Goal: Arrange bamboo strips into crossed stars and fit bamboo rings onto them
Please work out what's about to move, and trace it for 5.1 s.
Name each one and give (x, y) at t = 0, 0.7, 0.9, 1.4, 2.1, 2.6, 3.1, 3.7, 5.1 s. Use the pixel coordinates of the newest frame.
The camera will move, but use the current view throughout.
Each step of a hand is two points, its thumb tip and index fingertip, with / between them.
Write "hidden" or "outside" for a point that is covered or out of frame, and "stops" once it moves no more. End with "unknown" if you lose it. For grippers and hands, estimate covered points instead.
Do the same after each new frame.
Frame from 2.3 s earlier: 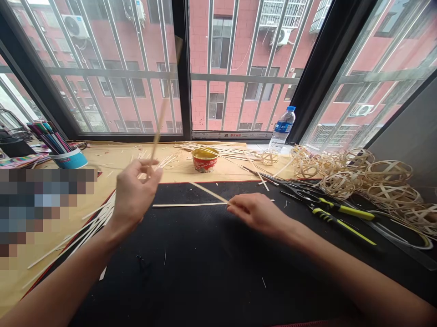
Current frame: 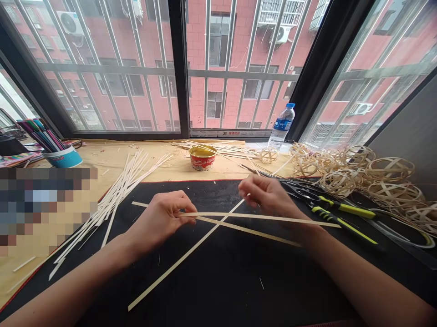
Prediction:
flat bamboo strip: (216, 222) (219, 228) (220, 228) (219, 224) (236, 215) (236, 215) (235, 216) (235, 218) (224, 226)
flat bamboo strip: (249, 216) (268, 233) (272, 238) (253, 232) (293, 177) (271, 172) (251, 183) stops
left hand: (196, 216)/(197, 222) (201, 216)/(206, 225) (204, 217)/(204, 228) (202, 215)/(210, 215) (200, 205)/(198, 176) (203, 249)/(213, 238) (189, 248)/(203, 252) (185, 251)/(196, 258) (180, 250)/(204, 238)
right hand: (240, 182)/(245, 194) (230, 233)/(234, 229) (226, 230)/(233, 224) (224, 233)/(231, 225) (264, 167)/(251, 176) (272, 171)/(273, 167) (231, 212)/(237, 212) (241, 220)/(243, 228) (242, 235)/(233, 238)

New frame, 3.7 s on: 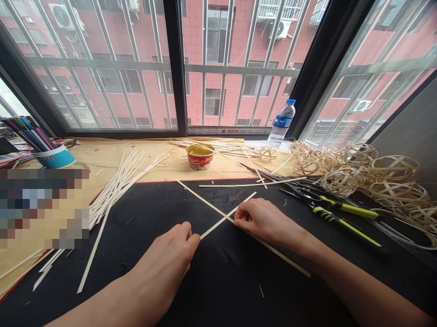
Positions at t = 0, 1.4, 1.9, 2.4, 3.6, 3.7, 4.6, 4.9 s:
flat bamboo strip: (233, 222) (221, 231) (215, 236) stops
left hand: (181, 257)/(192, 264) (175, 256)/(201, 243) (183, 231)/(200, 229) (192, 225)/(199, 230) (185, 215)/(192, 222) (186, 216)/(193, 223) (198, 234)/(202, 245) (198, 235)/(204, 244)
right hand: (240, 223)/(242, 231) (240, 240)/(231, 243) (235, 244)/(229, 244) (239, 243)/(240, 251) (231, 245)/(228, 245) (230, 245)/(227, 244) (228, 245)/(221, 250) (251, 190)/(243, 190)

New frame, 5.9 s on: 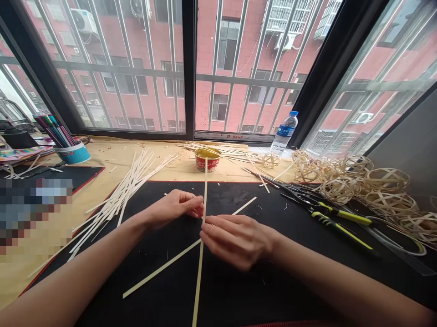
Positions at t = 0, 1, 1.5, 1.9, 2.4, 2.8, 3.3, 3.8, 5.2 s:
flat bamboo strip: (203, 223) (154, 233) (134, 246) (174, 239) (210, 225) (209, 226) (209, 224) stops
left hand: (209, 200)/(205, 215) (164, 234)/(151, 239) (144, 249)/(130, 255) (183, 231)/(174, 232) (221, 217)/(208, 219) (211, 256)/(211, 228) (207, 273)/(211, 213) (211, 273)/(214, 208) (213, 268)/(216, 212)
right hand: (209, 245)/(203, 238) (221, 224)/(214, 231) (222, 225)/(214, 232) (222, 225)/(213, 230) (222, 222)/(216, 224) stops

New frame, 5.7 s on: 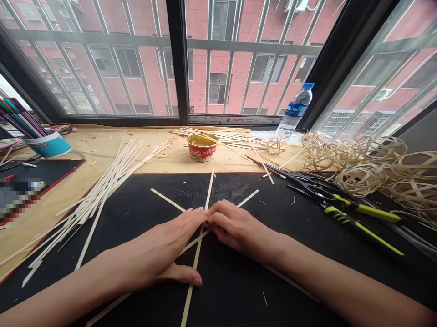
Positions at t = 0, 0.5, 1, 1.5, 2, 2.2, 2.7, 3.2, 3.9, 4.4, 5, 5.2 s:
left hand: (198, 284)/(208, 215) (202, 286)/(217, 233) (202, 286)/(216, 228) (201, 285)/(206, 217) (200, 285)/(207, 215) (198, 287)/(206, 215) (203, 294)/(209, 214) (190, 299)/(206, 216) (195, 298)/(208, 218) (197, 291)/(211, 226) (197, 290)/(212, 232) (197, 291)/(208, 232)
right hand: (210, 228)/(207, 231) (264, 198)/(261, 197) (295, 198)/(285, 199) (224, 245)/(210, 234) (224, 244)/(210, 233) (225, 246)/(210, 233) (224, 244)/(210, 232) (223, 246)/(210, 233) (221, 247)/(208, 235) (221, 247)/(211, 225) (211, 137)/(213, 139) (204, 137)/(207, 133)

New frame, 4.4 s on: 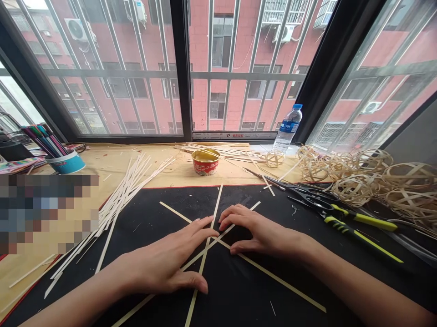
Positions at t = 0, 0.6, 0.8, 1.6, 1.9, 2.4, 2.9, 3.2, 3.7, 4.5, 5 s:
flat bamboo strip: hidden hidden hidden (203, 156) (211, 153) (220, 150) (257, 250) (248, 248) (281, 233) (276, 235) (273, 235)
left hand: (210, 297)/(219, 236) (210, 295)/(221, 242) (210, 297)/(217, 242) (208, 297)/(217, 240) (207, 296)/(217, 239) (207, 297)/(220, 245) (211, 285)/(219, 239) (212, 278)/(226, 241) (211, 269)/(227, 244) (211, 269)/(226, 244) (211, 270)/(224, 242)
right hand: (229, 256)/(219, 235) (216, 154)/(217, 155) (209, 153)/(211, 149) (203, 158)/(204, 155) (204, 151)/(206, 147) (215, 150)/(215, 147) (258, 271)/(256, 250) (243, 255)/(235, 232) (270, 229)/(260, 205) (269, 230)/(263, 215) (263, 229)/(257, 190)

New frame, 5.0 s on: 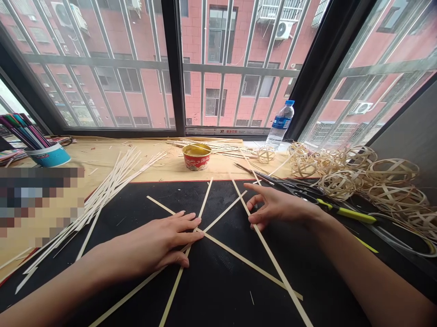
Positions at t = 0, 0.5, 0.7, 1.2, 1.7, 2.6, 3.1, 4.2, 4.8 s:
flat bamboo strip: (257, 229) (244, 229) (239, 229) (222, 234) (217, 239) (212, 232) (209, 229) stops
left hand: (192, 264)/(208, 236) (190, 264)/(207, 238) (190, 264)/(207, 238) (188, 263)/(208, 239) (188, 262)/(209, 242) (188, 263)/(201, 224) (189, 261)/(204, 230) stops
right hand: (246, 223)/(245, 185) (239, 232)/(223, 196) (233, 234)/(217, 201) (219, 244)/(205, 216) (218, 250)/(206, 221) (225, 272)/(203, 205) (224, 275)/(200, 207) (225, 281)/(199, 211) (225, 284)/(198, 210)

